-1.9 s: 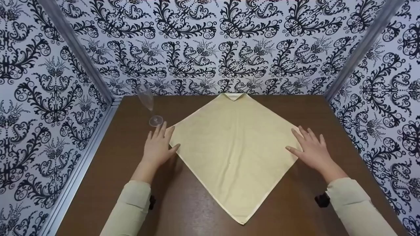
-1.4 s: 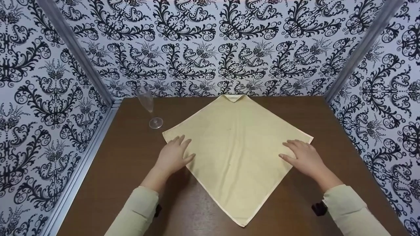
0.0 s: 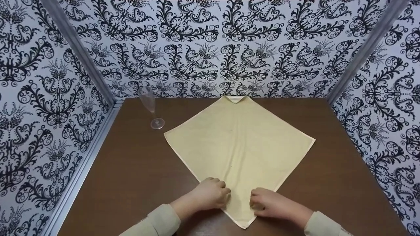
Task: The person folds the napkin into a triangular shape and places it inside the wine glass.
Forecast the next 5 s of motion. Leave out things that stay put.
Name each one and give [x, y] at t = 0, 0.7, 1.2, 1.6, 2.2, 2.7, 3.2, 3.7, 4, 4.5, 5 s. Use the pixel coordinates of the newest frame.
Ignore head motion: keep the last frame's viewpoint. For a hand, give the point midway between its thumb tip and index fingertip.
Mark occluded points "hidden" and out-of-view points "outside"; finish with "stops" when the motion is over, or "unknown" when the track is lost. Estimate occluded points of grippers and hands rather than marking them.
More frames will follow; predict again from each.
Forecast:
pale yellow satin napkin: [238, 150] [238, 150] [238, 149] [238, 148] [238, 148] [238, 148] [238, 147] [238, 146] [238, 145] [238, 143] [238, 142]
left hand: [227, 197] [226, 207] [227, 209] [228, 202] [226, 196] [227, 199] [225, 191] [222, 187] [222, 182] [223, 173] [216, 171]
right hand: [255, 212] [254, 214] [253, 205] [251, 197] [255, 192] [253, 196] [251, 188] [251, 180] [252, 179] [255, 176] [255, 170]

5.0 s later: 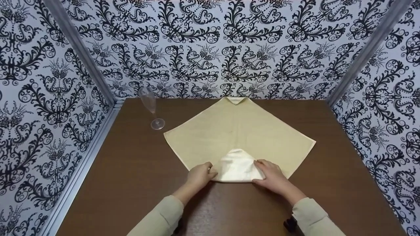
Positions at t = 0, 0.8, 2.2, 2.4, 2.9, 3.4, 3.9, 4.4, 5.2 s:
pale yellow satin napkin: [238, 143] [238, 141] [234, 153] [234, 153] [234, 153] [234, 153] [234, 151] stops
left hand: [216, 173] [209, 171] [199, 187] [199, 186] [200, 185] [195, 188] [194, 180] [195, 173] [189, 174]
right hand: [254, 172] [255, 166] [253, 183] [254, 183] [261, 187] [269, 189] [268, 180] [267, 172] [270, 168]

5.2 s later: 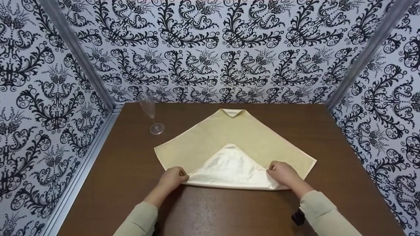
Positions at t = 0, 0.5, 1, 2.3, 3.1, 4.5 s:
pale yellow satin napkin: [234, 153] [234, 154] [233, 153] [233, 149] [233, 146] [233, 144]
left hand: [189, 180] [187, 183] [187, 178] [185, 168] [187, 163] [196, 154]
right hand: [270, 174] [280, 184] [279, 179] [271, 166] [269, 158] [270, 155]

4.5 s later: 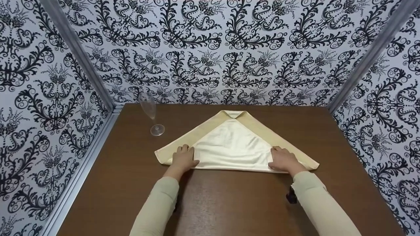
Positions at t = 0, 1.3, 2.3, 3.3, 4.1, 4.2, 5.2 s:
pale yellow satin napkin: [234, 146] [228, 162] [227, 162] [227, 158] [228, 153] stops
left hand: [197, 156] [186, 170] [185, 167] [188, 156] [190, 151] [191, 149] [200, 142]
right hand: [272, 157] [266, 178] [265, 172] [264, 161] [264, 160] [264, 158] [253, 142]

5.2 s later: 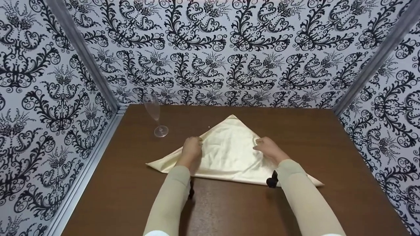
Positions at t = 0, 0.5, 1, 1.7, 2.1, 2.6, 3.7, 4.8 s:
left hand: [203, 144] [206, 141] [208, 138] [208, 154] [207, 164] [207, 169] [204, 169] [181, 178]
right hand: [257, 145] [255, 141] [255, 141] [256, 155] [258, 165] [259, 168] [264, 167] [295, 187]

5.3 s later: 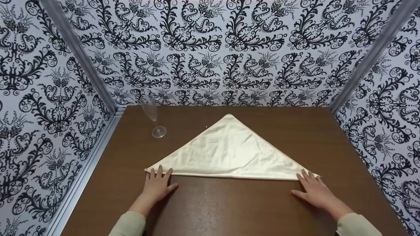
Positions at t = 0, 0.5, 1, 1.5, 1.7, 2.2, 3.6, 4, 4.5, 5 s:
pale yellow satin napkin: [230, 153] [231, 153] [231, 153] [230, 153] [230, 151] [232, 148] [235, 145] [239, 143] [247, 142] [251, 147]
left hand: [175, 179] [175, 176] [173, 175] [172, 174] [171, 170] [171, 162] [176, 152] [182, 151] [186, 148] [190, 144]
right hand: [296, 185] [298, 184] [300, 184] [300, 184] [302, 183] [309, 178] [314, 181] [322, 181] [338, 173] [335, 164]

